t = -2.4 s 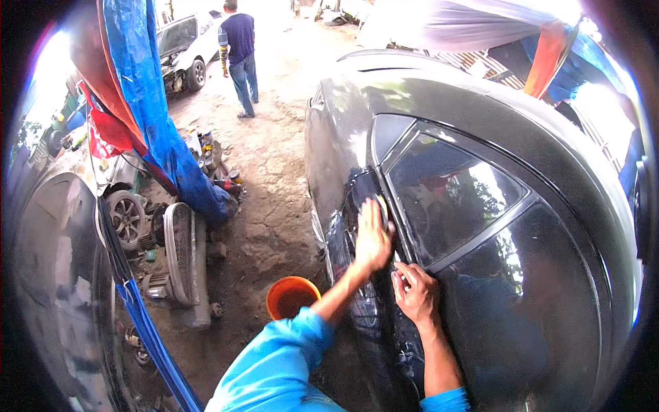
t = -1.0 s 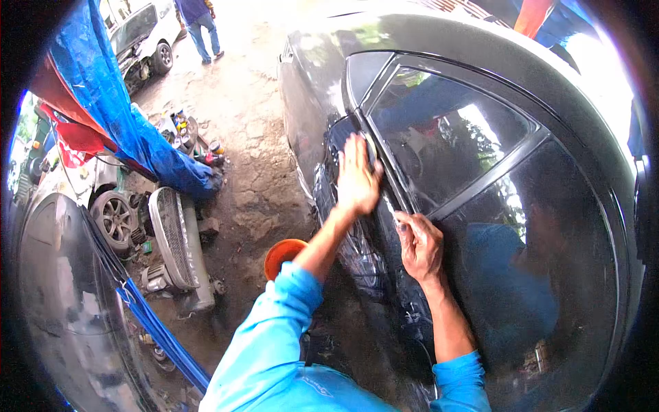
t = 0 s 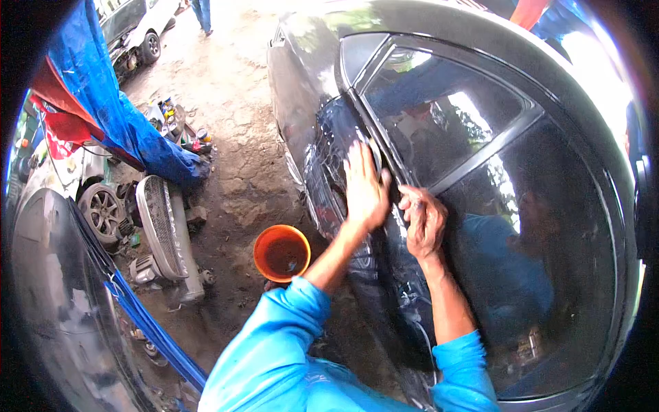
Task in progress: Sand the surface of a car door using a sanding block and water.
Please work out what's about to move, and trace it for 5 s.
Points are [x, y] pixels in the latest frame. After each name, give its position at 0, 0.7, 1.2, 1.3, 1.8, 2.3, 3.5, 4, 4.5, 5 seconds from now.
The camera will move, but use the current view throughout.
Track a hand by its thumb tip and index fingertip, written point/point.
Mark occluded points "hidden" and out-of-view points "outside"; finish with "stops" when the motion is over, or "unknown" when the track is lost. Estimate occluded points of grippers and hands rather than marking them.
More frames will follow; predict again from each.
sanding block wrapped in dark sandpaper: [373, 156] [365, 164] [325, 123] [341, 133] [364, 150] [375, 160] [356, 133] [374, 175] [401, 216] [422, 248]
left hand: [387, 184]/[366, 154] [379, 184]/[356, 158] [346, 139]/[323, 125] [357, 151]/[333, 135] [381, 175]/[359, 148] [388, 179]/[364, 152] [378, 155]/[357, 127] [398, 202]/[376, 174] [420, 242]/[399, 216] [430, 271]/[415, 246]
right hand: [413, 196]/[399, 187] [420, 203]/[399, 193] [407, 197]/[388, 188] [411, 197]/[392, 188] [415, 200]/[396, 190] [411, 199]/[398, 192] [435, 195]/[404, 186] [470, 320]/[443, 295] [468, 334]/[445, 309] [476, 327]/[454, 304]

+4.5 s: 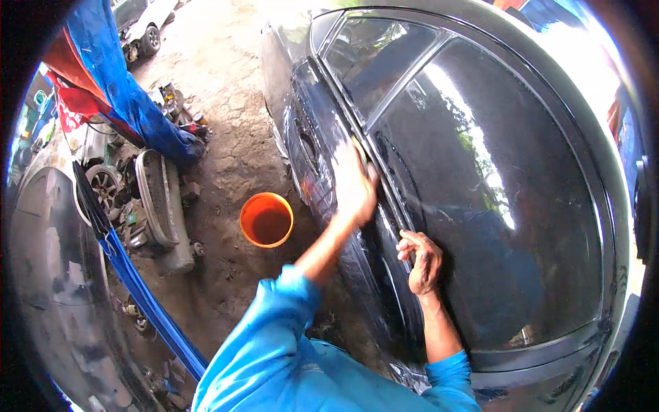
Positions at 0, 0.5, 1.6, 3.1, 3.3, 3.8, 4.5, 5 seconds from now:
sanding block wrapped in dark sandpaper: [357, 152] [379, 182] [362, 161] [361, 162] [355, 164] [320, 142] [377, 245] [377, 233]
left hand: [377, 177]/[355, 152] [389, 205]/[372, 179] [381, 180]/[358, 153] [376, 181]/[353, 155] [367, 174]/[343, 152] [344, 153]/[319, 142] [382, 248]/[367, 217] [384, 242]/[367, 207]
right hand: [423, 252]/[401, 233] [436, 252]/[413, 233] [445, 254]/[419, 233] [430, 252]/[404, 232] [430, 253]/[404, 233] [428, 253]/[404, 233] [434, 253]/[409, 232] [437, 253]/[411, 233]

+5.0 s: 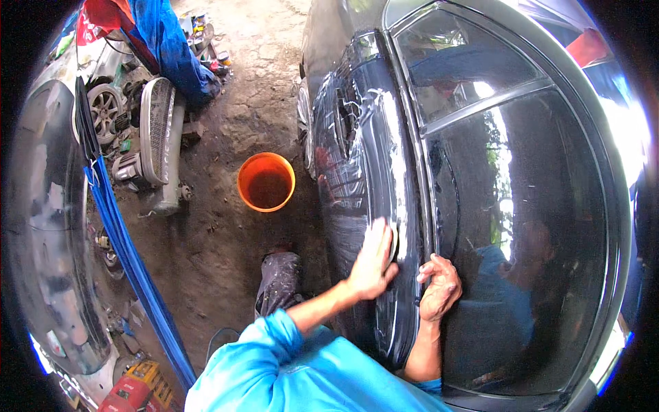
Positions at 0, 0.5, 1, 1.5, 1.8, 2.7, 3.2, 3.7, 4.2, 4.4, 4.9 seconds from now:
sanding block wrapped in dark sandpaper: [391, 239] [386, 218] [373, 171] [361, 126] [386, 213] [385, 137] [370, 110] [350, 59] [345, 52] [368, 106] [361, 70]
left hand: [394, 250]/[390, 210] [389, 234]/[381, 196] [382, 179]/[361, 158] [384, 146]/[361, 125] [396, 219]/[381, 186] [392, 139]/[375, 110] [380, 114]/[363, 89] [362, 70]/[345, 57] [361, 63]/[344, 51] [375, 112]/[360, 85] [371, 85]/[354, 65]
right hand: [457, 285]/[434, 255] [457, 284]/[433, 253] [456, 284]/[433, 252] [456, 283]/[432, 252] [459, 286]/[434, 255] [438, 181]/[419, 171] [424, 179]/[407, 171] stops

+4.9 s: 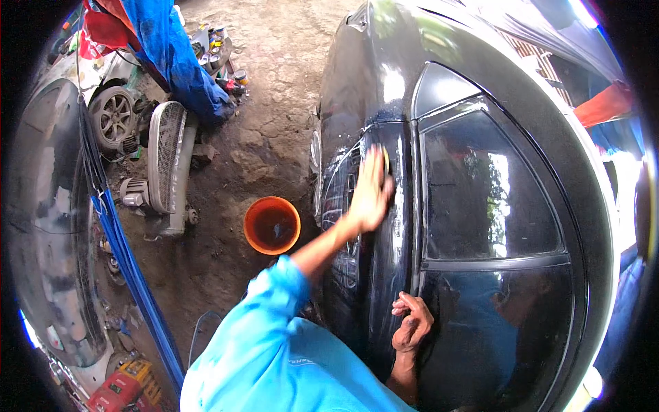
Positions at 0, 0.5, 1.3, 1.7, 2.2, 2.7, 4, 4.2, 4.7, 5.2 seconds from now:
sanding block wrapped in dark sandpaper: [383, 161] [378, 135] [397, 146] [396, 145] [394, 117] [394, 141] [373, 184] [372, 286] [378, 257] [373, 226]
left hand: [390, 181]/[377, 151] [394, 159]/[378, 132] [408, 169]/[395, 137] [406, 166]/[393, 135] [408, 138]/[392, 113] [408, 169]/[393, 140] [388, 221]/[373, 192] [387, 298]/[370, 269] [389, 275]/[373, 248] [385, 246]/[372, 221]
right hand: [411, 317]/[401, 292] [412, 316]/[402, 292] [410, 317]/[400, 292] [409, 316]/[399, 291] [408, 313]/[399, 288] [417, 319]/[403, 290] [424, 316]/[409, 288] [433, 316]/[418, 287] [442, 304]/[426, 277] [442, 301]/[425, 274]

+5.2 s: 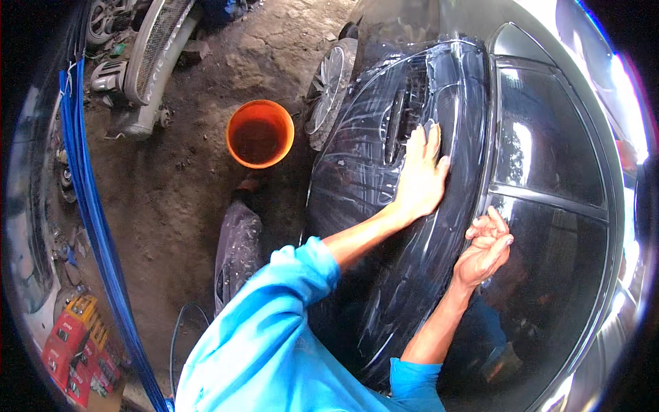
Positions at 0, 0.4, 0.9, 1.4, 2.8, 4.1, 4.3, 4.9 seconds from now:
sanding block wrapped in dark sandpaper: [429, 139] [434, 119] [443, 112] [449, 137] [438, 41] [438, 66] [435, 67] [420, 182]
left hand: [439, 166]/[428, 133] [450, 137]/[432, 110] [459, 135]/[440, 106] [464, 146]/[446, 112] [459, 60]/[440, 37] [444, 74]/[435, 62] [440, 80]/[433, 65] [426, 207]/[421, 162]

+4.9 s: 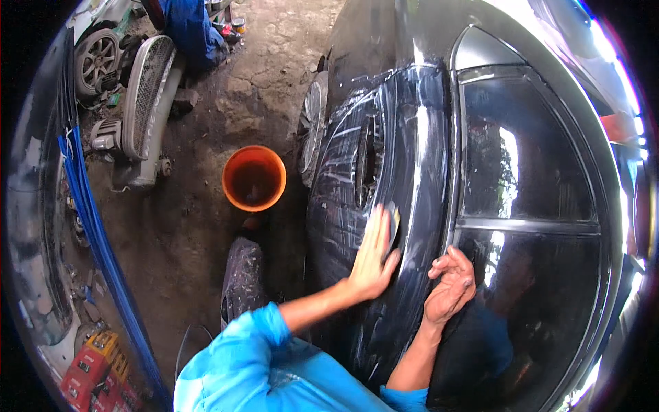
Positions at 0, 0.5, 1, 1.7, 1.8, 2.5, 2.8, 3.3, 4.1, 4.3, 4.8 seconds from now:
sanding block wrapped in dark sandpaper: [389, 221] [382, 224] [387, 217] [236, 245] [210, 242] [206, 130] [226, 84] [290, 51] [326, 68] [338, 111] [380, 102]
left hand: [399, 243]/[388, 202] [391, 255]/[377, 220] [398, 251]/[384, 216] [231, 253]/[239, 247] [210, 237]/[218, 237] [212, 117]/[215, 118] [234, 73]/[236, 74] [290, 48]/[295, 57] [350, 52]/[357, 60] [457, 62]/[463, 70] [486, 71]/[492, 78]
right hand: [472, 280]/[450, 247] [476, 272]/[454, 240] [470, 259]/[450, 235] [249, 260]/[262, 236] [222, 247]/[230, 215] [223, 128]/[210, 112] [237, 78]/[236, 73] [302, 53]/[313, 51] [317, 64]/[334, 75] [336, 103]/[343, 122] [371, 94]/[376, 109]

